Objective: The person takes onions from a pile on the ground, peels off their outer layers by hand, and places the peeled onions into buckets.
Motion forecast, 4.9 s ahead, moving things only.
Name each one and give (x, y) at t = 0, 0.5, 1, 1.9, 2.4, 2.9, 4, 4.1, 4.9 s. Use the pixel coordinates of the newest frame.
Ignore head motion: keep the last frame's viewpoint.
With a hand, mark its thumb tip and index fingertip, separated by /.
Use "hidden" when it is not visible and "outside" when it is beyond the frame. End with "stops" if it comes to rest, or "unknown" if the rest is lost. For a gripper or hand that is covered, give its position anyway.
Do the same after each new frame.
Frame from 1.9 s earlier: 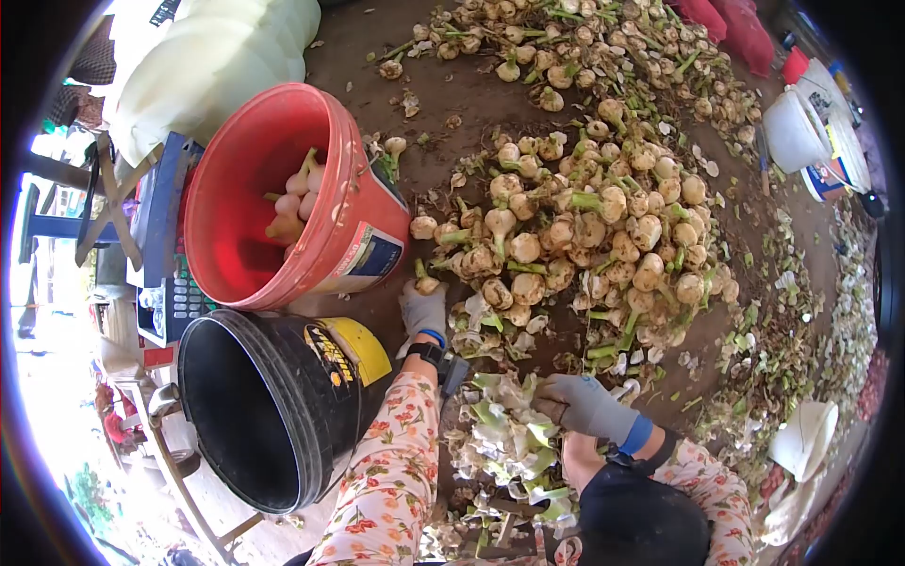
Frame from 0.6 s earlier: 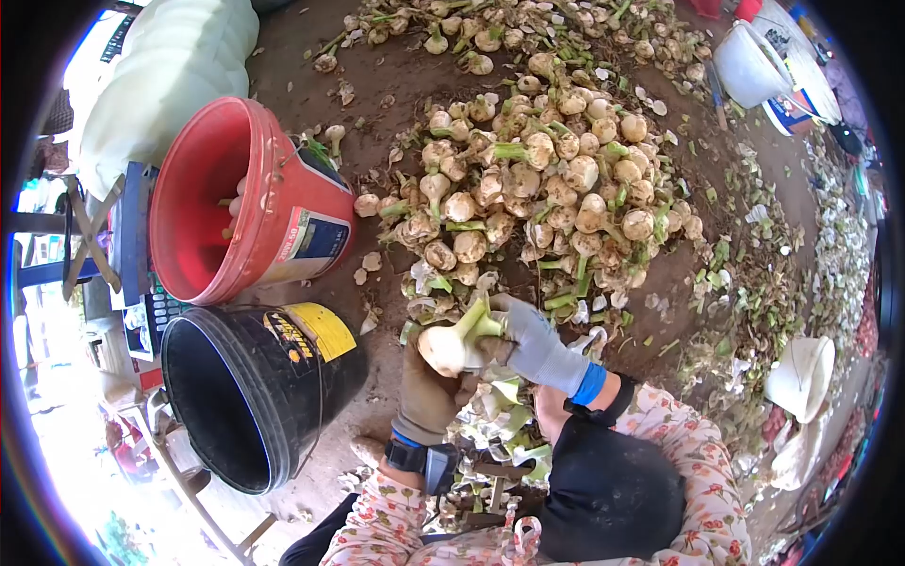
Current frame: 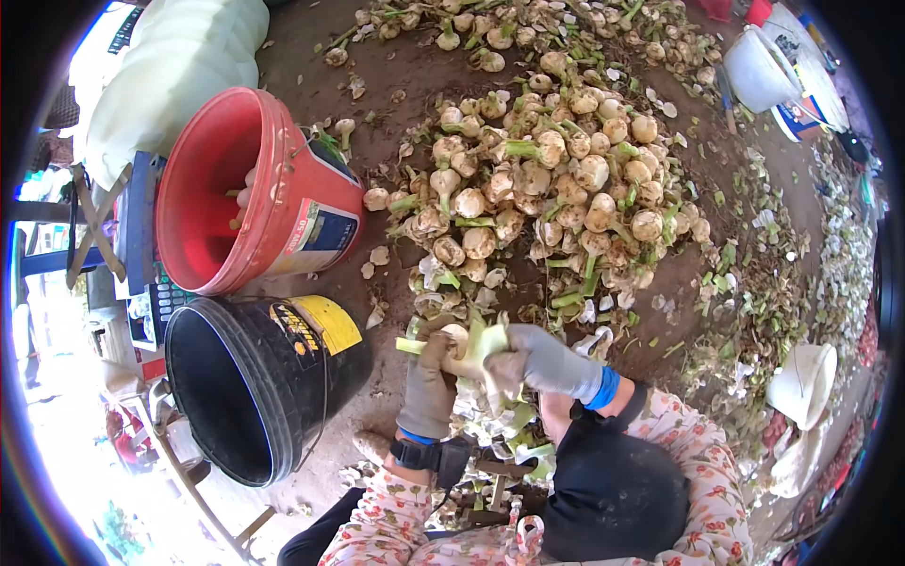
onion with short green stem: (450, 347) (401, 337) (190, 133) hidden hidden hidden hidden hidden hidden
onion with green stem: (448, 250) (448, 250) (448, 250) (475, 332) (487, 340) (475, 348) (467, 361) (464, 370) (463, 336)
left hand: (441, 339)/(450, 319) (399, 334)/(416, 321) (412, 251)/(406, 225) (495, 353)/(464, 309) (502, 352)/(479, 318) (463, 347)/(479, 324) (465, 392)/(476, 332) (457, 400)/(475, 337) (443, 330)/(459, 325)
right hand: (488, 367)/(482, 366) (537, 363)/(515, 345) (505, 359)/(500, 338) (519, 306)/(501, 295) (499, 322)/(496, 314) (506, 341)/(497, 325) (522, 333)/(519, 315) (534, 314)/(534, 294) (500, 350)/(502, 338)

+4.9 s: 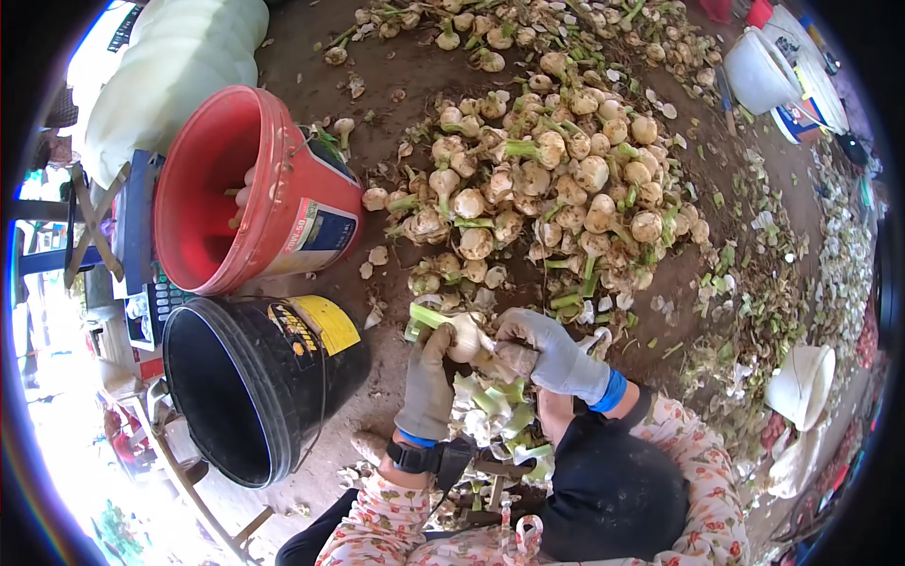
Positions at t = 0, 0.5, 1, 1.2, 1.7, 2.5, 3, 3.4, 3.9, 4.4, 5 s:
onion with green stem: (462, 337) (410, 339) (235, 155) hidden hidden hidden hidden hidden hidden hidden hidden
onion with short green stem: (424, 282) (424, 282) (422, 283) (421, 284) (479, 336) (474, 339) (471, 340) (471, 337) (487, 358) (473, 332) (310, 254)
left hand: (442, 331)/(458, 326) (399, 331)/(422, 321) (408, 278)/(390, 260) (424, 294)/(416, 280) (503, 357)/(466, 313) (447, 331)/(490, 324) (474, 349)/(463, 319) (497, 359)/(457, 312) (490, 382)/(479, 324) (448, 320)/(475, 313) (273, 277)/(318, 244)
right hand: (500, 351)/(502, 340) (515, 396)/(491, 374) (502, 379)/(486, 358) (500, 362)/(489, 334) (496, 322)/(490, 306) (513, 329)/(505, 303) (515, 325)/(505, 312) (503, 342)/(507, 309) (513, 319)/(512, 309) (490, 371)/(487, 360) (522, 344)/(517, 330)

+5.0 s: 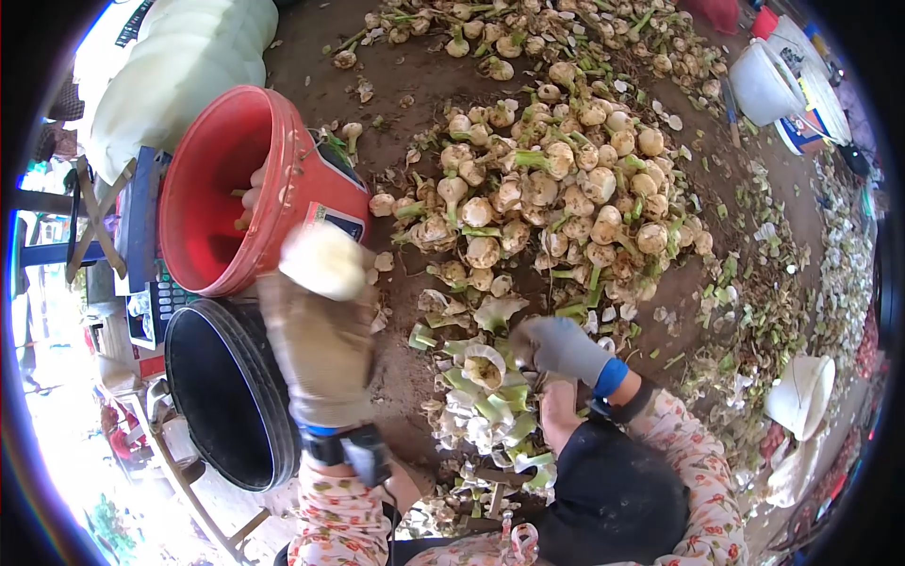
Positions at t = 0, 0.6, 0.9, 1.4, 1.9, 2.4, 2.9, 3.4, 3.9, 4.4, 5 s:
round onion with green stem: (482, 252) (518, 285) (479, 326) (494, 350) (494, 331) (476, 342) (473, 369) (473, 344) (437, 356) (436, 350) (179, 201)
left hand: (283, 282)/(329, 250) (445, 340)/(441, 321) (501, 349)/(462, 307) (485, 348)/(493, 317) (490, 345)/(473, 314) (474, 348)/(462, 322) (480, 398)/(468, 321) (465, 354)/(462, 328) (413, 336)/(442, 333) (431, 335)/(446, 326) (239, 283)/(283, 250)
right hand: (528, 353)/(523, 339) (511, 292)/(511, 265) (507, 321)/(493, 302) (523, 338)/(513, 323) (524, 327)/(520, 316) (524, 350)/(517, 346) (537, 338)/(539, 309) (509, 339)/(495, 336) (498, 383)/(491, 338) (479, 375)/(481, 361) (512, 329)/(497, 307)

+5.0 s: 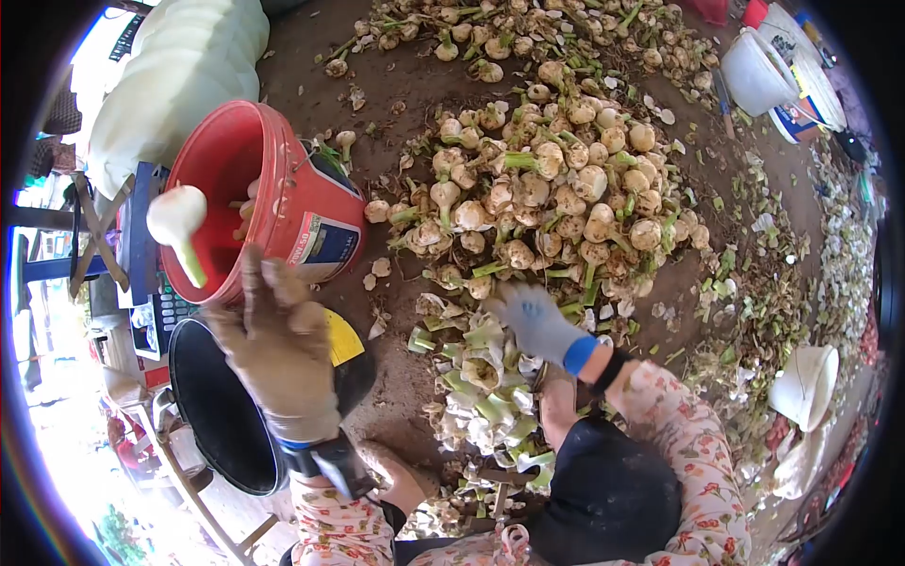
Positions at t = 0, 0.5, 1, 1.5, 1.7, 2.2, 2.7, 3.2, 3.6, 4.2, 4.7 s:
round onion with green stem: (177, 216) (247, 197) (247, 197) (247, 197) hidden hidden hidden hidden hidden hidden hidden
onion with long green stem: (518, 255) (494, 296) (484, 335) (471, 357) (471, 346) (469, 345) (464, 373) (433, 358) (454, 371) (470, 350) (463, 360)
left hand: (236, 294)/(275, 262) (483, 348)/(453, 310) (500, 365)/(466, 314) (434, 341)/(494, 335) (437, 330)/(495, 328) (437, 339)/(475, 326) (440, 385)/(475, 334) (404, 339)/(435, 327) (405, 332)/(445, 341) (463, 339)/(467, 326) (443, 334)/(455, 328)
right hand: (507, 330)/(492, 309) (510, 277)/(506, 275) (501, 325)/(498, 313) (507, 333)/(504, 324) (501, 335)/(493, 312) (511, 338)/(504, 332) (532, 321)/(522, 317) (546, 365)/(525, 346) (585, 374)/(547, 340) (479, 353)/(469, 322) (488, 371)/(478, 360)

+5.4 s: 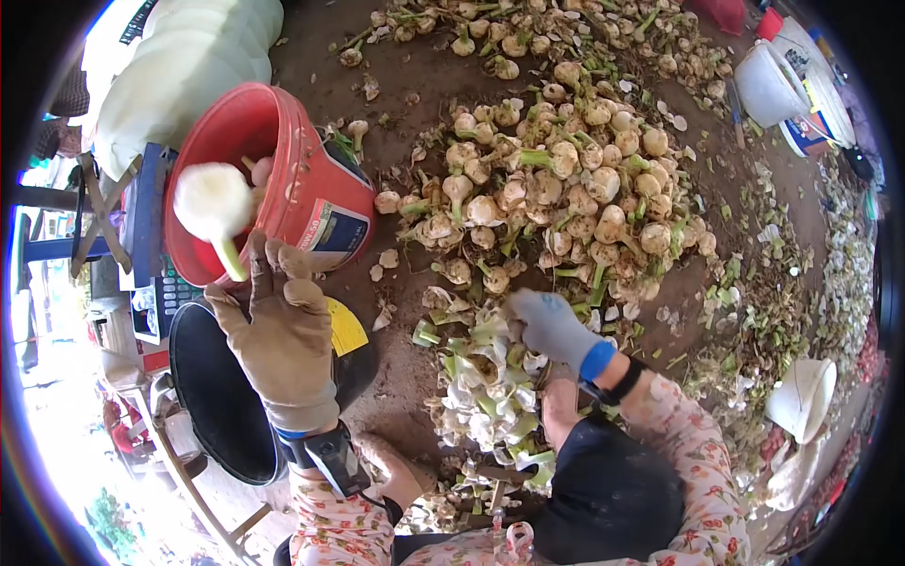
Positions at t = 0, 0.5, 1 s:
onion with long green stem: (213, 202) (273, 141) (273, 141)
small onion with green stem: (496, 279) (469, 326) (480, 347)
left hand: (234, 280)/(277, 240) (481, 347)/(454, 310) (497, 365)/(473, 322)
right hand: (509, 328)/(508, 315) (487, 304)/(481, 298) (494, 333)/(489, 317)

